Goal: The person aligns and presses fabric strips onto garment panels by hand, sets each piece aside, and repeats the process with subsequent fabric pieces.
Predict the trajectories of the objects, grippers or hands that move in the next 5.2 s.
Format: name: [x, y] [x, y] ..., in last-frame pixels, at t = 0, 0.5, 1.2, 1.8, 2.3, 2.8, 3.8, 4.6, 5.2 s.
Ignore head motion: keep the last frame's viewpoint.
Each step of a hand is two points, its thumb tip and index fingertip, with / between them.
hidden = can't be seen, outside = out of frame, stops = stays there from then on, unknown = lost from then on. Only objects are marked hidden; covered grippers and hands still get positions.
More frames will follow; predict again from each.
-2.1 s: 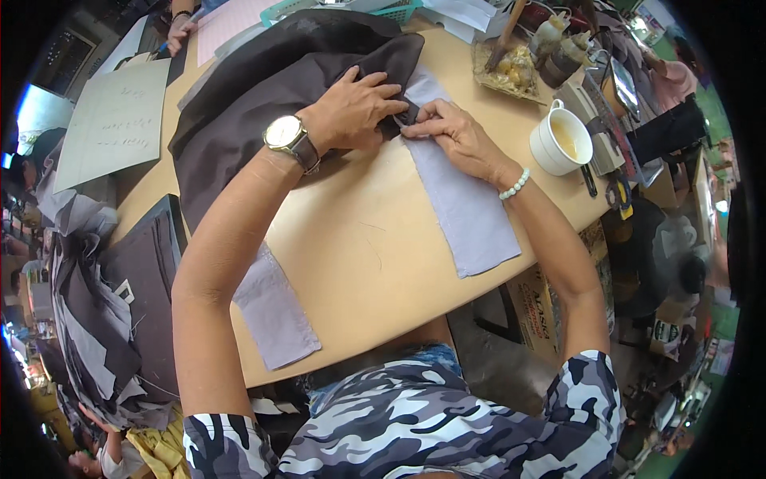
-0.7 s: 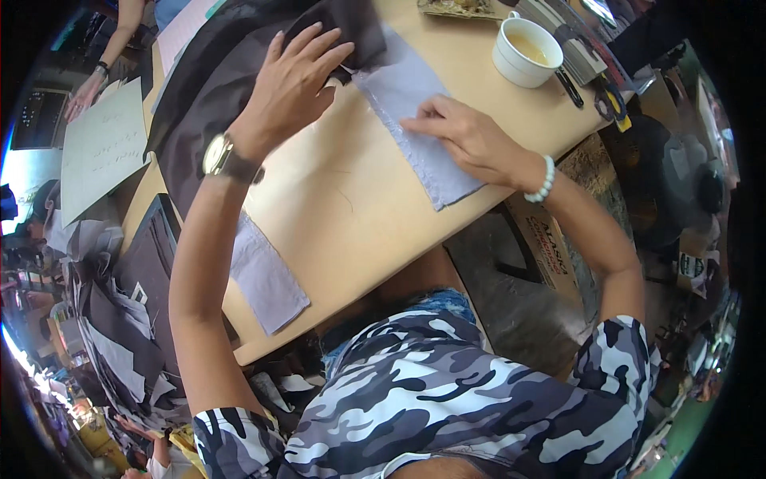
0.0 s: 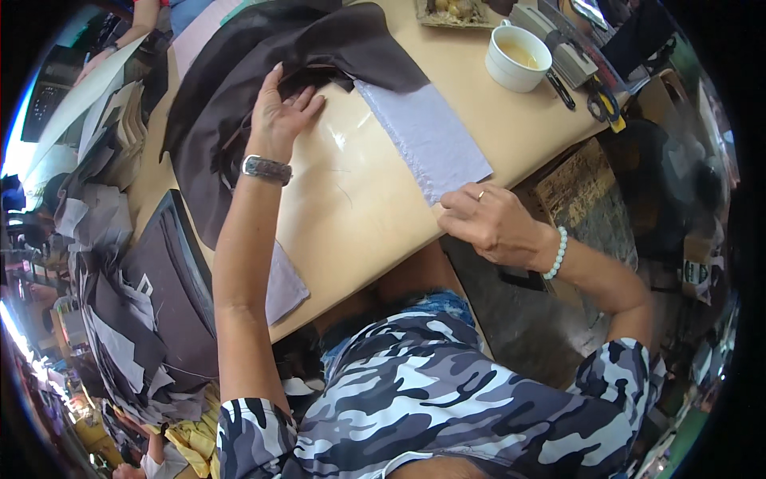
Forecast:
dark brown garment panel with lavender strips: [263, 60] [248, 76] [31, 238] [38, 260] [82, 189] [78, 184] stops
dark brown garment panel with lavender strips: hidden hidden hidden hidden hidden hidden [65, 330] [207, 236] [268, 177]
left hand: [285, 63]/[286, 79] [265, 41]/[270, 38] unknown
right hand: [465, 224]/[442, 210] [520, 168]/[514, 133] [314, 264]/[286, 221] [324, 279]/[313, 234] [319, 284]/[311, 237] [321, 275]/[311, 228] [282, 243]/[293, 172] [316, 135]/[290, 76] [502, 109]/[466, 75]

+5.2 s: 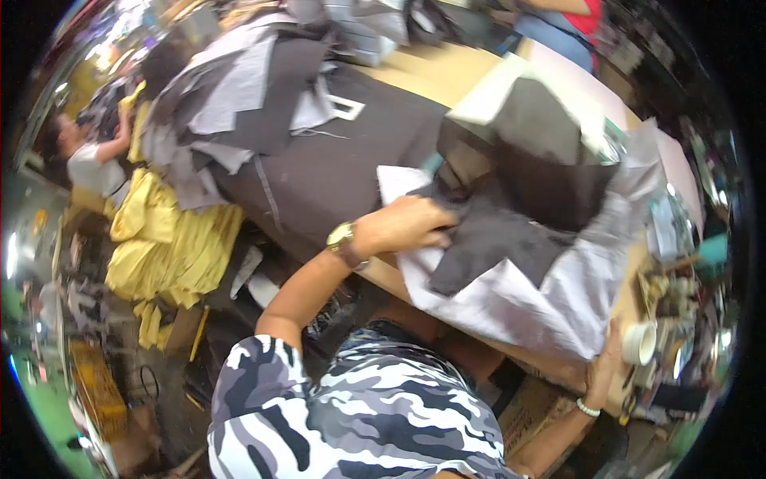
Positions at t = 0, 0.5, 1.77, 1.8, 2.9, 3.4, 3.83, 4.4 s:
dark brown garment panel with lavender strips: [521, 222] [506, 220] [552, 271] [555, 275] [537, 263] [530, 264] [591, 307] [584, 301]
left hand: [439, 245]/[444, 226] [438, 202]/[434, 174] [516, 377]/[530, 359] [511, 394]/[529, 372] [513, 343]/[535, 325] [612, 288]/[619, 267] [676, 308]/[669, 289] [620, 317]/[630, 293]
right hand: [606, 349]/[617, 318] [554, 153]/[571, 122] [628, 362]/[642, 368] [636, 355]/[652, 363] [631, 261]/[638, 226] [679, 248]/[692, 209] unknown

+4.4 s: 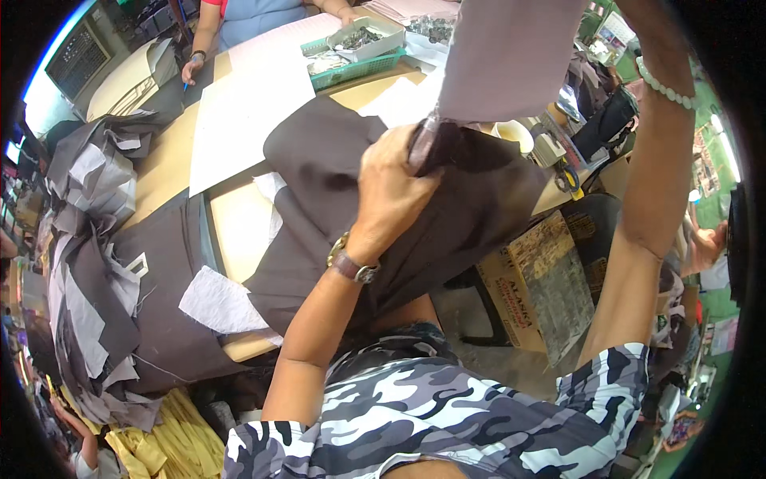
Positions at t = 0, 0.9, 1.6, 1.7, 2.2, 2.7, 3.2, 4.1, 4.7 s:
dark brown garment panel with lavender strips: [383, 198] [248, 70] [285, 133] [290, 133] [306, 128] [302, 119] [267, 139] stops
left hand: [437, 163]/[420, 138] [254, 71]/[275, 44] [349, 144]/[343, 138] [348, 140]/[342, 136] [375, 184]/[369, 166] [365, 166]/[353, 155] [373, 208]/[350, 156] [345, 188]/[347, 148] [328, 165]/[342, 151]
right hand: [496, 38]/outside [485, 209]/[467, 163] [458, 261]/[447, 229] [460, 267]/[448, 238] [449, 274]/[432, 251] [431, 270]/[426, 235] [498, 155]/[519, 146] [380, 171]/[353, 171] [373, 170]/[349, 170]

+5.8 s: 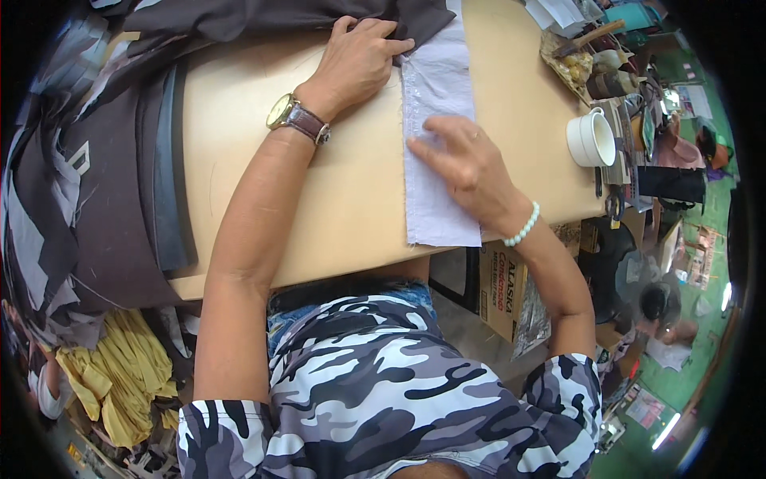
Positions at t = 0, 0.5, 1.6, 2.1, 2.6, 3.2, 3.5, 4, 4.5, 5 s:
dark brown garment panel with lavender strips: [287, 14] [287, 14] [287, 14] [287, 14] [287, 14] [287, 14] [287, 14] outside [356, 3] [340, 7]
left hand: [382, 51]/[407, 41] [375, 53]/[406, 39] [381, 58]/[411, 44] [378, 54]/[411, 41] [381, 53]/[413, 42] [378, 50]/[412, 40] [376, 51]/[411, 39] [386, 56]/[412, 43] [485, 81]/[522, 52] [145, 143]/[133, 124]
right hand: [442, 159]/[419, 142] [589, 135]/[604, 118] [449, 96]/[419, 87] [440, 145]/[415, 135] [448, 151]/[419, 134] [440, 205]/[415, 189] [434, 240]/[412, 219] [479, 237]/[457, 225] [563, 200]/[581, 187] [454, 196]/[498, 156]

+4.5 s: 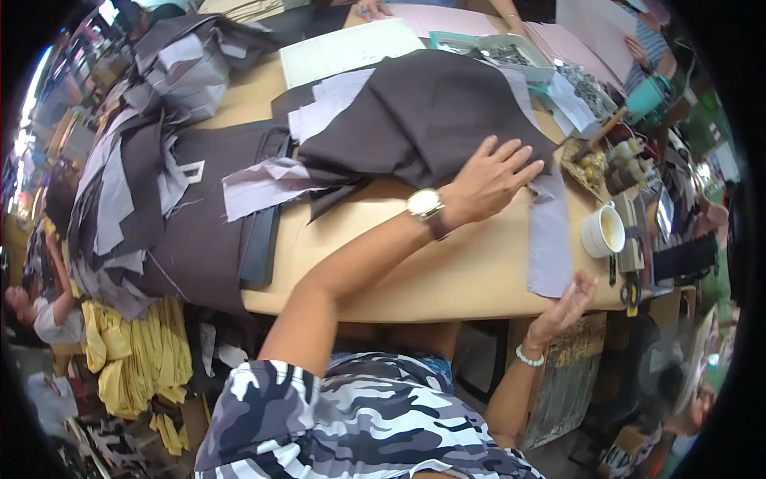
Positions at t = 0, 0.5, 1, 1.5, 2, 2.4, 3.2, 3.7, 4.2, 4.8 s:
dark brown garment panel with lavender strips: [419, 120] [404, 122] [388, 156] [404, 151] [386, 153] [412, 128] [421, 121] [442, 120] [446, 126] [446, 126]
left hand: [507, 187]/[534, 161] [252, 185]/[246, 167] [424, 330]/[425, 320] [359, 241]/[351, 235] [310, 198]/[375, 193] [341, 125]/[349, 127] [363, 193]/[373, 181] [372, 151]/[379, 137] [359, 202]/[369, 145] [354, 212]/[365, 172]
right hand: [571, 286]/[590, 275] [472, 275]/[503, 243] [413, 264]/[445, 225] [408, 276]/[434, 227] [404, 279]/[450, 194] [387, 296]/[413, 228] [381, 245]/[421, 187] [406, 291]/[418, 242] [597, 240]/[616, 234] [623, 262]/[617, 246]

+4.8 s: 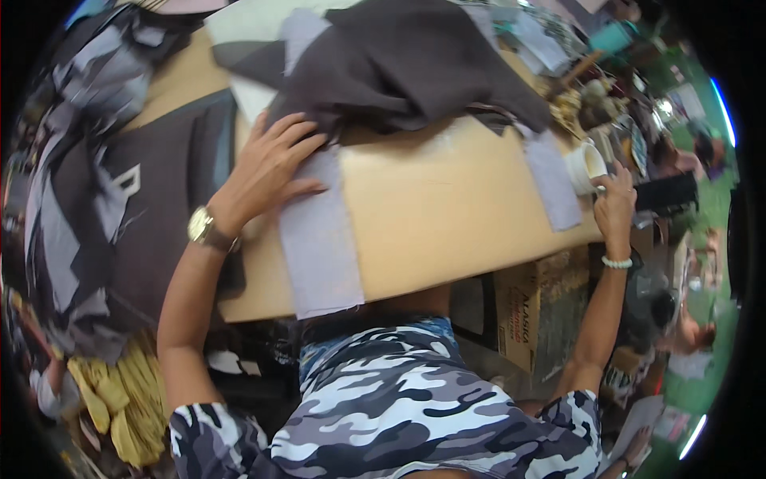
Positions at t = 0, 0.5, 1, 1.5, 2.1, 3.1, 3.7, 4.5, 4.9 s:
dark brown garment panel with lavender strips: [395, 69] [395, 69] [395, 69] [395, 69] [395, 69] [395, 69] [395, 69] [358, 84] [321, 90]
left hand: [317, 184]/[320, 136] [332, 196]/[327, 132] [331, 200]/[326, 132] [316, 214]/[327, 129] unknown
right hand: [604, 196]/[596, 180] [371, 164]/[334, 142] [371, 160]/[337, 151] [371, 168]/[340, 164] [381, 283]/[345, 283] [348, 283]/[333, 248] [348, 304]/[345, 276] [504, 231]/[542, 203] [488, 246]/[515, 220]

